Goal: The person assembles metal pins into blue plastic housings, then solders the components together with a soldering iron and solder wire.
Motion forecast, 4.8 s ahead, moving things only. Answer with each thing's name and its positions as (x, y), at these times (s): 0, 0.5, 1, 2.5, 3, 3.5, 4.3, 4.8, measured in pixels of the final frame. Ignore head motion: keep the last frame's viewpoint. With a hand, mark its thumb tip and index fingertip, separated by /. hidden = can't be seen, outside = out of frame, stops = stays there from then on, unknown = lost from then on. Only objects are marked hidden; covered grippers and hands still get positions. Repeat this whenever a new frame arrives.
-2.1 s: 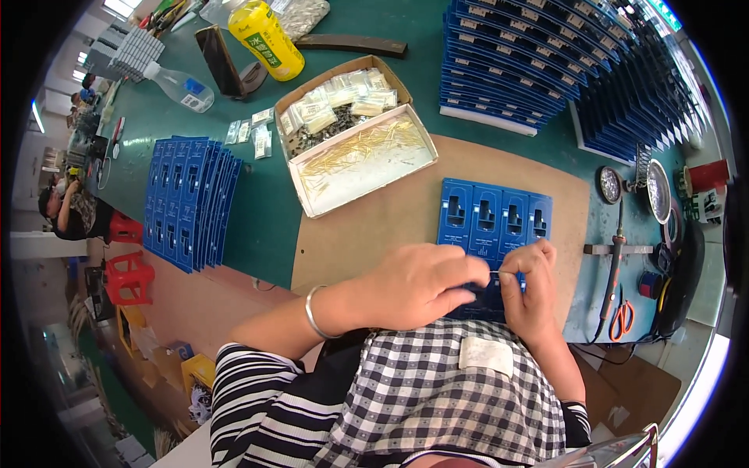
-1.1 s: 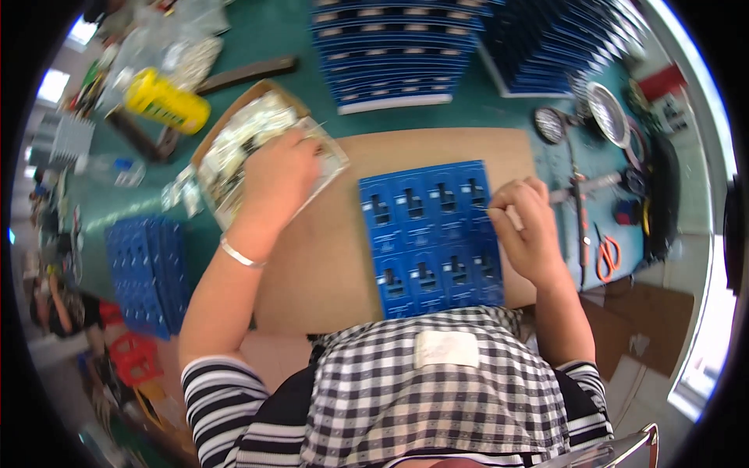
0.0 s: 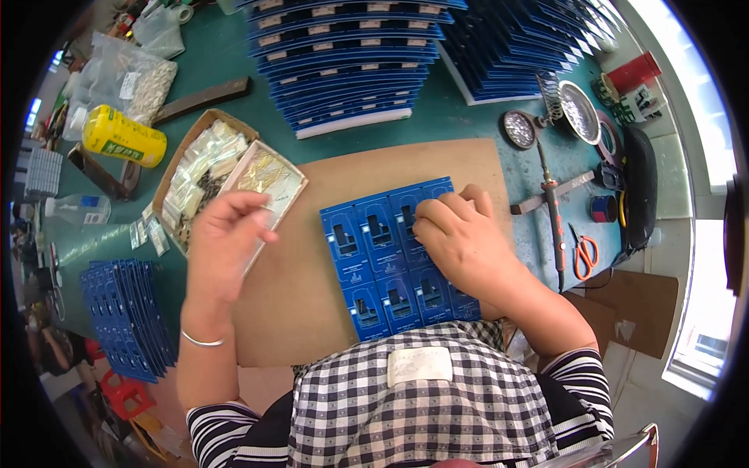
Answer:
thin gold metal pin: (270, 208) (369, 266) (406, 280) (408, 225) hidden hidden hidden hidden
thin gold metal pin: hidden hidden hidden (388, 269) (387, 270) (397, 275) (451, 204) (451, 206)
left hand: (264, 218)/(267, 199) (366, 273)/(371, 253) (389, 291)/(394, 276) (379, 277)/(386, 261) (383, 277)/(384, 257) (387, 280)/(390, 254) (378, 286)/(382, 270) (379, 285)/(382, 271)
right hand: (431, 240)/(425, 233) (435, 252)/(426, 232) (411, 282)/(414, 275) (427, 244)/(411, 229) (428, 250)/(423, 234) (398, 277)/(402, 270) (454, 207)/(458, 200) (455, 210)/(460, 203)

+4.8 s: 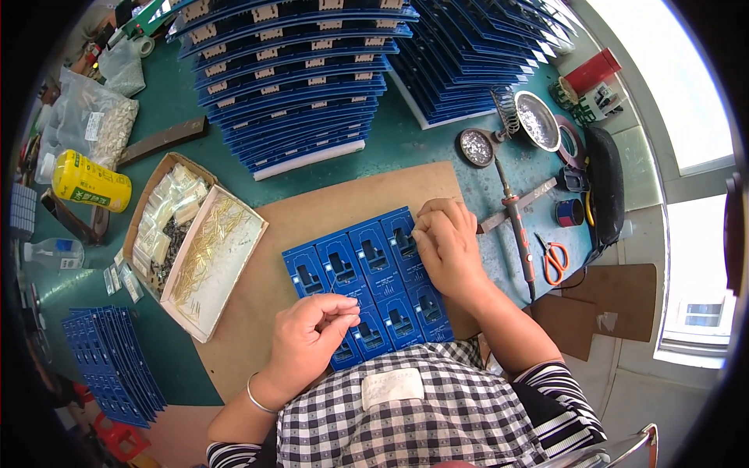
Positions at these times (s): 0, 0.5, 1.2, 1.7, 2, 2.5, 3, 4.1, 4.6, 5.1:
thin gold metal pin: (412, 233) (411, 231) (416, 229) (419, 228) (425, 242) (430, 295) (428, 293) hidden hidden hidden
thin gold metal pin: (334, 285) (335, 285) (337, 287) (333, 290) (328, 290) (332, 302) (340, 319) (376, 335) (374, 330) (431, 299)
left hand: (349, 318)/(350, 304) (350, 318)/(351, 304) (353, 318)/(353, 304) (349, 322)/(350, 312) (342, 316)/(344, 308) (348, 329)/(350, 320) (355, 343)/(357, 336) (370, 327)/(377, 317) (372, 322)/(378, 308) (200, 264)/(201, 251)
right hand: (417, 236)/(421, 229) (416, 235)/(421, 226) (411, 241)/(410, 235) (426, 235)/(426, 230) (432, 251)/(426, 247) (437, 298)/(436, 294) (432, 295)/(433, 291) (445, 292)/(441, 283) (384, 333)/(381, 329) (438, 296)/(439, 299)

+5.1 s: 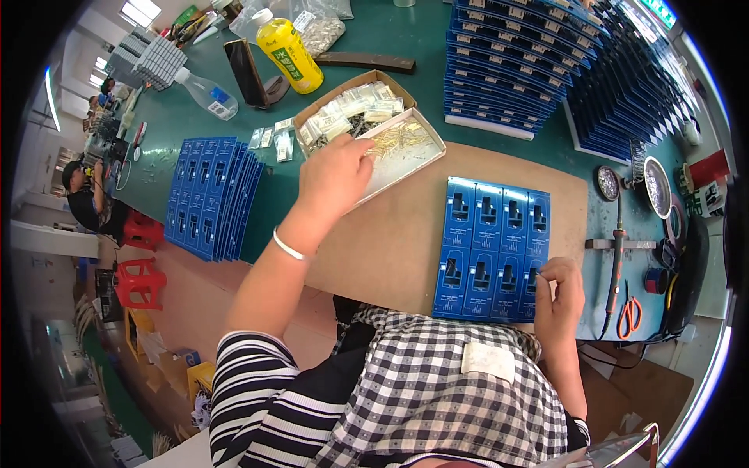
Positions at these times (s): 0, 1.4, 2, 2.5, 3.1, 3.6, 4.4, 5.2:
thin gold metal pin: hidden hidden hidden hidden hidden (467, 271) (496, 284) (503, 273)
left hand: (370, 157)/(375, 150) (362, 153)/(364, 144) (343, 166)/(346, 158) (393, 229)/(399, 217) (448, 270)/(455, 260) (463, 277)/(472, 266) (473, 285)/(480, 272) (460, 276)/(466, 270)
right hand: (542, 278)/(545, 277) (541, 348)/(537, 342) (545, 275)/(547, 268) (535, 278)/(537, 276) (532, 283)/(534, 275) (539, 290)/(541, 275) (499, 292)/(502, 280) (508, 278)/(511, 275)

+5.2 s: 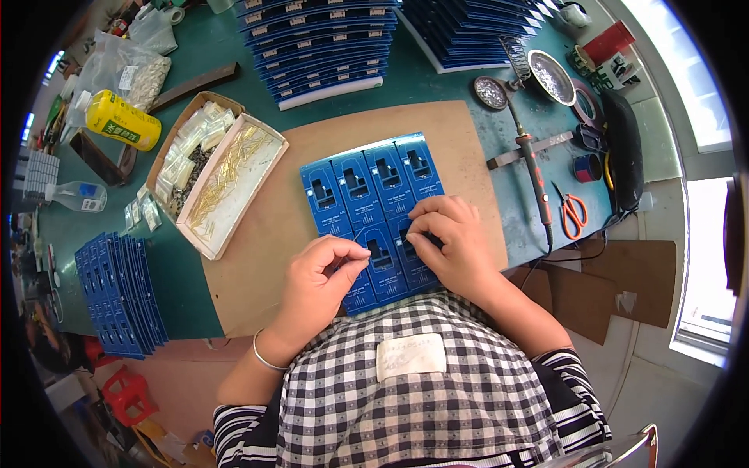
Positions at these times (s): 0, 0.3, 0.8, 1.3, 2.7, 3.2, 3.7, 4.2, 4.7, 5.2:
thin gold metal pin: (406, 238) (391, 244) (387, 242) (382, 248) hidden hidden hidden hidden hidden hidden
thin gold metal pin: hidden hidden hidden hidden (331, 244) (352, 268) (338, 248) (345, 263) (365, 253) (395, 252)
left hand: (360, 263)/(363, 254) (356, 260)/(358, 251) (353, 263)/(356, 257) (358, 265)/(362, 255) (327, 252)/(316, 225) (331, 272)/(349, 269) (330, 258)/(339, 245) (336, 264)/(341, 258) (359, 257)/(361, 253) (379, 259)/(375, 251)
right hand: (415, 239)/(416, 236) (399, 244)/(400, 241) (393, 244)/(397, 240) (393, 251)/(389, 243) (395, 257)/(397, 250) (396, 248)/(397, 241) (397, 247)/(394, 239) (397, 252)/(391, 243) (372, 263)/(373, 256) (405, 255)/(408, 253)

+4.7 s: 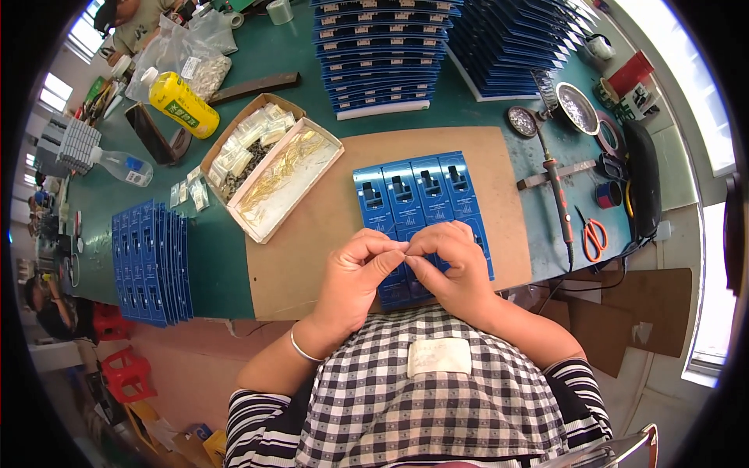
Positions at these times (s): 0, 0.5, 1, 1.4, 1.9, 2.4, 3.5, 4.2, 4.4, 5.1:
thin gold metal pin: (405, 253) (431, 256) (481, 258) (479, 256) (477, 251) (475, 250) hidden (462, 251) (494, 243) (452, 262)
left hand: (400, 255)/(402, 252) (416, 262)/(413, 254) (359, 267)/(361, 260) (367, 262)/(367, 255) (371, 261)/(370, 255) (378, 260)/(378, 254) (401, 258)/(397, 259) (276, 210)/(283, 193) (246, 204)/(256, 184) (248, 195)/(247, 191)
right hand: (410, 264)/(412, 256) (439, 260)/(443, 258) (487, 263)/(489, 259) (484, 262)/(487, 256) (484, 261)/(484, 255) (482, 262)/(482, 255) (487, 276)/(487, 251) (465, 252)/(466, 252) (494, 247)/(495, 243) (459, 268)/(461, 262)

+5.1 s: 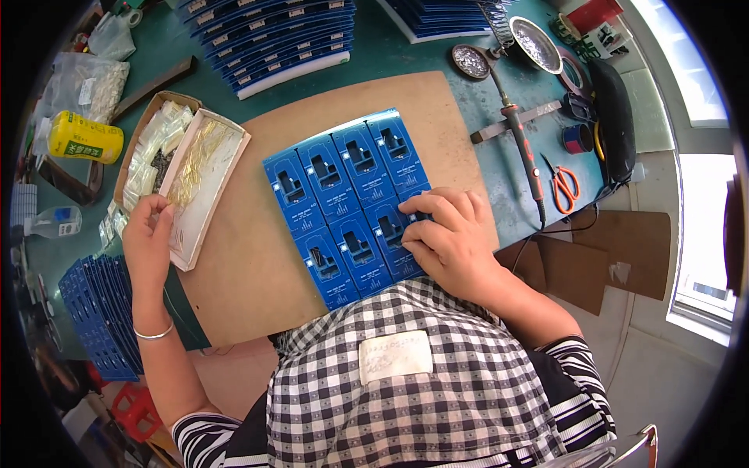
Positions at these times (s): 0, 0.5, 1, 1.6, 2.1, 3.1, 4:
thin gold metal pin: (174, 204) (168, 211) (309, 238) (321, 241) (369, 285) (355, 268) hidden
left hand: (168, 210)/(166, 207) (165, 214)/(164, 200) (336, 276)/(340, 256) (350, 278)/(350, 269) (368, 288)/(367, 278) (346, 273)/(353, 256) (371, 260)/(375, 252)
right hand: (412, 246)/(412, 240) (413, 258)/(406, 247) (411, 260)/(397, 237) (403, 244)/(405, 238) (414, 256)/(413, 255) (411, 248)/(408, 244) (421, 235)/(415, 232)

